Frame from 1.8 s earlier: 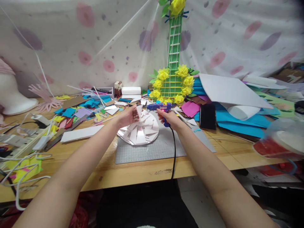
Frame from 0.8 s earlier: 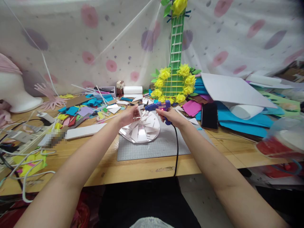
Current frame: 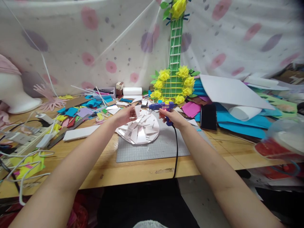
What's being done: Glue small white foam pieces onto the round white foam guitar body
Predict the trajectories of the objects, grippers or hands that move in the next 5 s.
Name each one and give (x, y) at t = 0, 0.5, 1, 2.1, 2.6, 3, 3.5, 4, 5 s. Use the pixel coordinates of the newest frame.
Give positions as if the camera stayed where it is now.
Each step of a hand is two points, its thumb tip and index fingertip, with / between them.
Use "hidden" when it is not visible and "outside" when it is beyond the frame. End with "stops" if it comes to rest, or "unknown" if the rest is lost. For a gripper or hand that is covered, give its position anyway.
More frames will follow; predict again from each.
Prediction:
blue hot glue gun: (163, 108) (172, 115) stops
left hand: (135, 104)/(139, 110) (139, 117)/(135, 114) (142, 116)/(137, 112) (136, 119)/(138, 116) (136, 120)/(139, 116) (140, 119)/(141, 114) (145, 125)/(141, 115) (145, 126)/(141, 115) (109, 129)/(114, 115)
right hand: (158, 109)/(160, 114) (171, 112)/(170, 117) (170, 113)/(169, 118) stops

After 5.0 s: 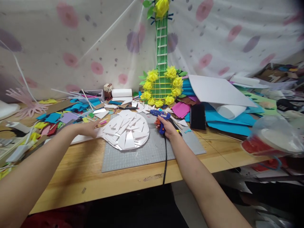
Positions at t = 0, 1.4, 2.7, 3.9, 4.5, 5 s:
blue hot glue gun: (161, 117) (147, 113) (136, 109) (135, 114) (138, 111) (139, 109)
white foam wedge piece: (102, 115) (103, 108) (116, 118) (118, 116) stops
left hand: (96, 135)/(101, 119) (103, 106)/(105, 108) (112, 113)/(120, 116) (114, 111)/(118, 117) (116, 112)/(123, 118) (116, 112)/(123, 117)
right hand: (157, 115)/(157, 120) (144, 114)/(145, 119) (132, 110)/(137, 116) (132, 118)/(139, 121) (134, 114)/(139, 117) (135, 111)/(139, 115)

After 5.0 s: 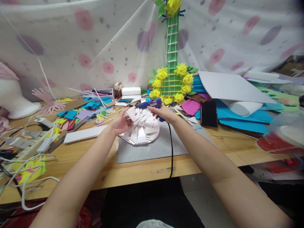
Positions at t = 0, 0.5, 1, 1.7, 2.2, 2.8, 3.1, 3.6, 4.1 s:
blue hot glue gun: (152, 105) (148, 107) (152, 110) (168, 111) (169, 114) stops
white foam wedge piece: (131, 113) (131, 115) (132, 111) (129, 111) (134, 112) (140, 108) (141, 109) (145, 109) (147, 110)
left hand: (128, 109)/(135, 114) (129, 108)/(134, 114) (128, 107)/(133, 112) (126, 106)/(133, 111) (131, 108)/(139, 109) (136, 108)/(143, 105) (139, 109)/(145, 104) (136, 111)/(145, 111) (115, 134)/(112, 124)
right hand: (147, 108)/(151, 112) (144, 110)/(149, 114) (148, 115)/(154, 117) (163, 111)/(165, 113) (167, 107)/(176, 100) (144, 109)/(140, 107) (143, 110)/(140, 107) (147, 107)/(146, 105) (146, 112)/(147, 111)

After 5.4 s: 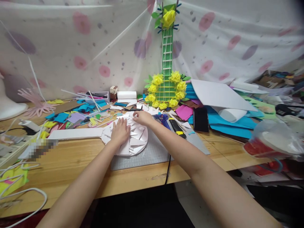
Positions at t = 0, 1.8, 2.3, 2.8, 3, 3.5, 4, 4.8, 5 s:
left hand: (129, 124)/(127, 119) (131, 126)/(127, 119) (130, 126)/(127, 119) (131, 126)/(127, 119) (131, 126)/(127, 119) (127, 116)/(128, 114) (128, 120)/(131, 114) (129, 120)/(134, 119) (129, 120)/(133, 119)

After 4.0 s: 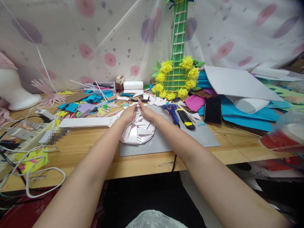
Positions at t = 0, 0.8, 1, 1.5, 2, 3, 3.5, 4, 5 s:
right hand: (140, 110)/(137, 99) (143, 113)/(139, 107) (143, 113)/(139, 108) (142, 113)/(139, 108) (144, 113)/(141, 106) (142, 114)/(145, 102) (142, 114)/(143, 106) stops

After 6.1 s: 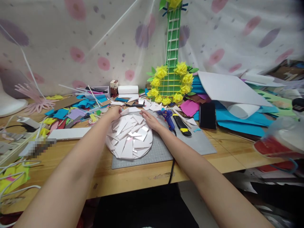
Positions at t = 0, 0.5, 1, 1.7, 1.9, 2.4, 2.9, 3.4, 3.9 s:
blue hot glue gun: (167, 116) (167, 116) (166, 115) (154, 118) (153, 119) (152, 119) (154, 116) (154, 115) (152, 119)
narrow white foam piece: hidden hidden (122, 115) (130, 118) (129, 117) (129, 116) (133, 119) (134, 121) (133, 118)
left hand: (120, 115)/(121, 113) (121, 116)/(119, 115) (128, 115)/(125, 112) (130, 118)/(130, 115) (130, 116)/(130, 111) (132, 116)/(132, 111) (134, 119)/(135, 119) (135, 120)/(135, 122) (134, 117)/(136, 118)
right hand: (143, 114)/(139, 110) (170, 93)/(166, 87) (162, 119)/(165, 118) (152, 121)/(152, 126) (151, 123)/(152, 128) (150, 123)/(153, 128) (152, 119)/(155, 124) (151, 118)/(154, 122) (151, 122)/(156, 128)

